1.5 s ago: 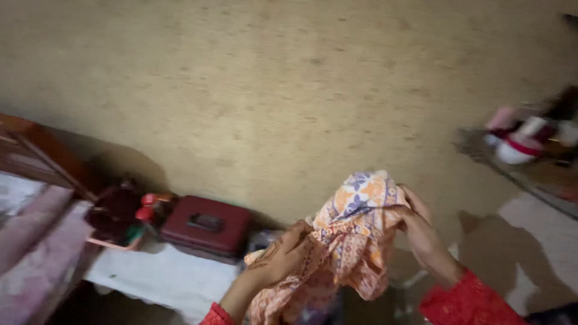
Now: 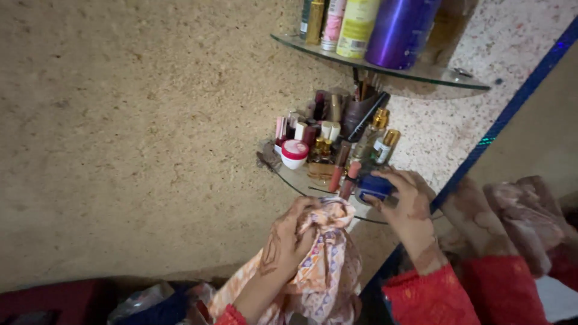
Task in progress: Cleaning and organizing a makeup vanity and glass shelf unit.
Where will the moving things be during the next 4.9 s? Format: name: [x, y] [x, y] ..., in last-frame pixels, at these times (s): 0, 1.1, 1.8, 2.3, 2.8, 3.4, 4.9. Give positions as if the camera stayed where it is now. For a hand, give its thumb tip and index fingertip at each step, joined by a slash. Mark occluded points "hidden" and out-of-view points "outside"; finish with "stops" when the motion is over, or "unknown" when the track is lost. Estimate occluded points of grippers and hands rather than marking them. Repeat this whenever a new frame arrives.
orange and white patterned cloth: [316, 266] [334, 245] [332, 250] [334, 248] [349, 245] [320, 242] [294, 173]
blue Vaseline jar: [374, 189] [396, 171] [393, 153] [395, 149] [395, 143] stops
mauve lip gloss with pink cap: [350, 181] [350, 181] [350, 181] [350, 181] [366, 166] [390, 148] [368, 107]
left hand: [311, 229]/[315, 203] [374, 221]/[373, 205] [377, 219]/[374, 206] [378, 221]/[380, 210] [350, 217]/[355, 197] [322, 213]/[340, 197] [300, 145]/[308, 137]
right hand: [368, 200]/[375, 175] [392, 182]/[398, 158] [381, 157]/[398, 148] [384, 157]/[390, 145] [363, 176]/[370, 164] [389, 146]/[397, 136] [354, 103]/[365, 96]

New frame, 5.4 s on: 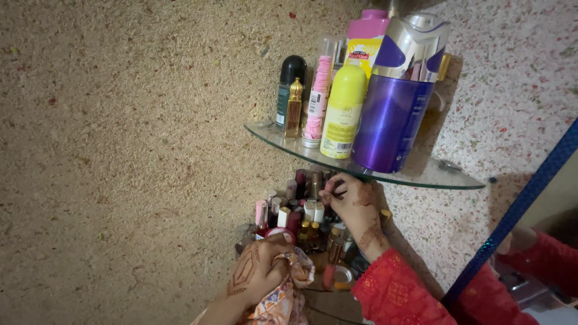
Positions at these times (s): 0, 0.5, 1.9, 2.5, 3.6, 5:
orange and white patterned cloth: [284, 296] [289, 296] [292, 292] [294, 291] [291, 291] [294, 295]
left hand: [283, 260]/[290, 250] [288, 263]/[291, 251] [290, 256]/[293, 244] [294, 252]/[294, 240] [290, 249]/[291, 236] [295, 254]/[303, 244]
right hand: [321, 193]/[329, 187] [323, 193]/[330, 189] [329, 189]/[329, 176] [333, 188]/[325, 173] [343, 180]/[340, 165] [347, 200]/[371, 171]

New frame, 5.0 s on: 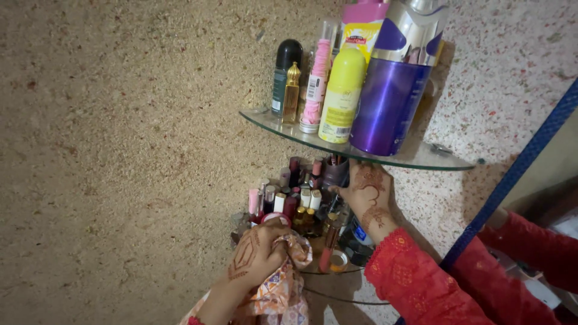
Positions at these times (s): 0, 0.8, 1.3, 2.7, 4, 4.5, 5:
orange and white patterned cloth: [282, 284] [282, 283] [279, 284] [293, 292] [286, 308] [277, 323] [272, 323]
coral lip gloss with dark cap: [328, 249] [328, 249] [327, 243] [343, 188] [358, 187] stops
translucent brown hair comb: [312, 255] [312, 255] [312, 255] [312, 255] [312, 255] [312, 253] [360, 269]
left hand: [282, 244]/[290, 234] [281, 242]/[288, 229] [280, 239]/[288, 232] [291, 246]/[295, 232] [274, 258]/[279, 245] [259, 274]/[268, 259] [255, 278]/[263, 260]
right hand: [331, 190]/[354, 161] [333, 178]/[354, 152] [332, 231]/[321, 210] [336, 179]/[343, 162] [331, 249]/[332, 237] [323, 269]/[318, 255] [376, 281]/[372, 267]

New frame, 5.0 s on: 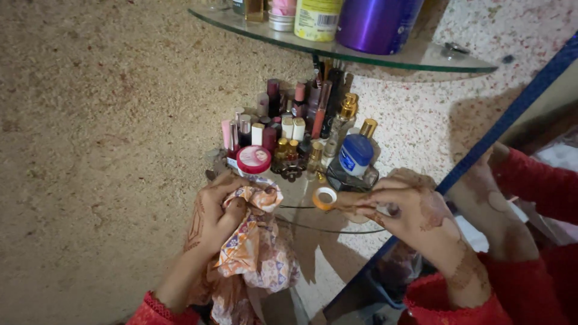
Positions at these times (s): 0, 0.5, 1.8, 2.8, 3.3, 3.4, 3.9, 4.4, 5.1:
orange and white patterned cloth: [255, 244] [253, 245] [239, 249] [241, 236] [244, 268] [238, 288] outside outside outside
translucent brown hair comb: [350, 202] [337, 172] hidden [320, 176] [333, 193] [323, 205] [192, 301] outside outside
dark brown claw clip: [289, 168] [289, 168] hidden [282, 165] [291, 190] [279, 203] outside outside outside
grey-brown claw clip: [219, 168] [219, 168] [219, 168] [230, 156] [233, 186] [218, 205] outside outside outside
left hand: [238, 203]/[249, 186] [236, 202]/[246, 188] [232, 180]/[237, 190] [227, 151]/[251, 156] [207, 192]/[212, 198] [192, 207]/[210, 218] outside outside outside
right hand: [365, 215]/[363, 201] [353, 189]/[352, 176] [314, 168]/[315, 146] [304, 177]/[316, 163] [301, 196]/[312, 181] [291, 206]/[302, 193] [181, 302]/[183, 285] outside outside

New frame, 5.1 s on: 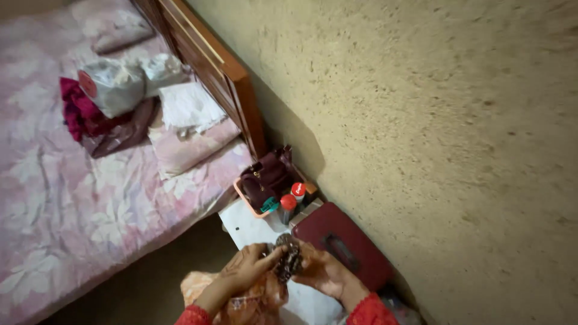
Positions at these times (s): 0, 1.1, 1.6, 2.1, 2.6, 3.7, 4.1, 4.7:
orange and white patterned cloth: [248, 298] [239, 232] [243, 227] [242, 240] [277, 250] outside hidden outside
translucent brown hair comb: [310, 260] [289, 234] [294, 243] hidden hidden hidden hidden hidden
dark brown claw clip: [289, 264] [277, 216] [276, 208] hidden hidden hidden hidden hidden
left hand: [283, 251]/[274, 261] [271, 227]/[274, 222] [266, 218]/[269, 220] [262, 227]/[268, 227] [283, 234]/[287, 241] outside unknown
right hand: [307, 250]/[290, 241] [296, 228]/[295, 227] [296, 242]/[296, 243] [297, 223]/[289, 223] [309, 253]/[293, 255] outside unknown

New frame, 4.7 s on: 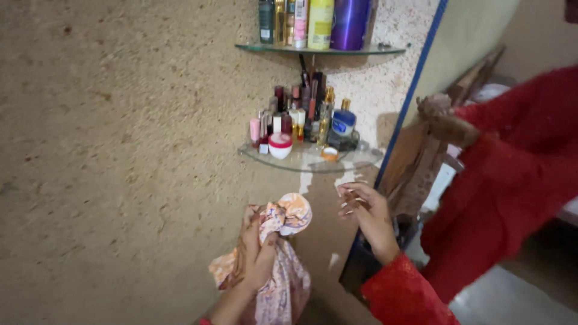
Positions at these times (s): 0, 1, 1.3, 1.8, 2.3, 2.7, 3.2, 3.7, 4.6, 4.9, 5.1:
orange and white patterned cloth: [278, 257] [285, 215] [273, 217] [251, 217] [255, 209] [254, 211] [252, 217] [254, 230] [284, 217] [293, 216] [293, 216]
small orange tape roll: [330, 153] [317, 162] [333, 133] [304, 118] [319, 112] [319, 100] [328, 88] stops
thin black hairpin: hidden hidden [294, 136] [294, 136] [294, 136] [294, 136] [294, 136] [291, 135] [325, 136] [333, 119] [332, 128]
left hand: [274, 237]/[272, 212] [277, 198]/[271, 177] [269, 202]/[265, 180] [248, 198]/[241, 173] [251, 198]/[247, 174] [249, 197]/[238, 173] [247, 194]/[242, 167] [248, 206]/[243, 186] [301, 185]/[304, 162] [297, 190]/[295, 168] [299, 188]/[297, 167]
right hand: [350, 200]/[342, 188] [323, 173]/[322, 161] [332, 145]/[335, 138] [308, 131]/[311, 122] [321, 129]/[325, 122] [311, 126]/[321, 110] [319, 178]/[314, 168] [298, 170]/[295, 160] [334, 171]/[336, 166] [330, 157]/[327, 149] [328, 161]/[323, 151]

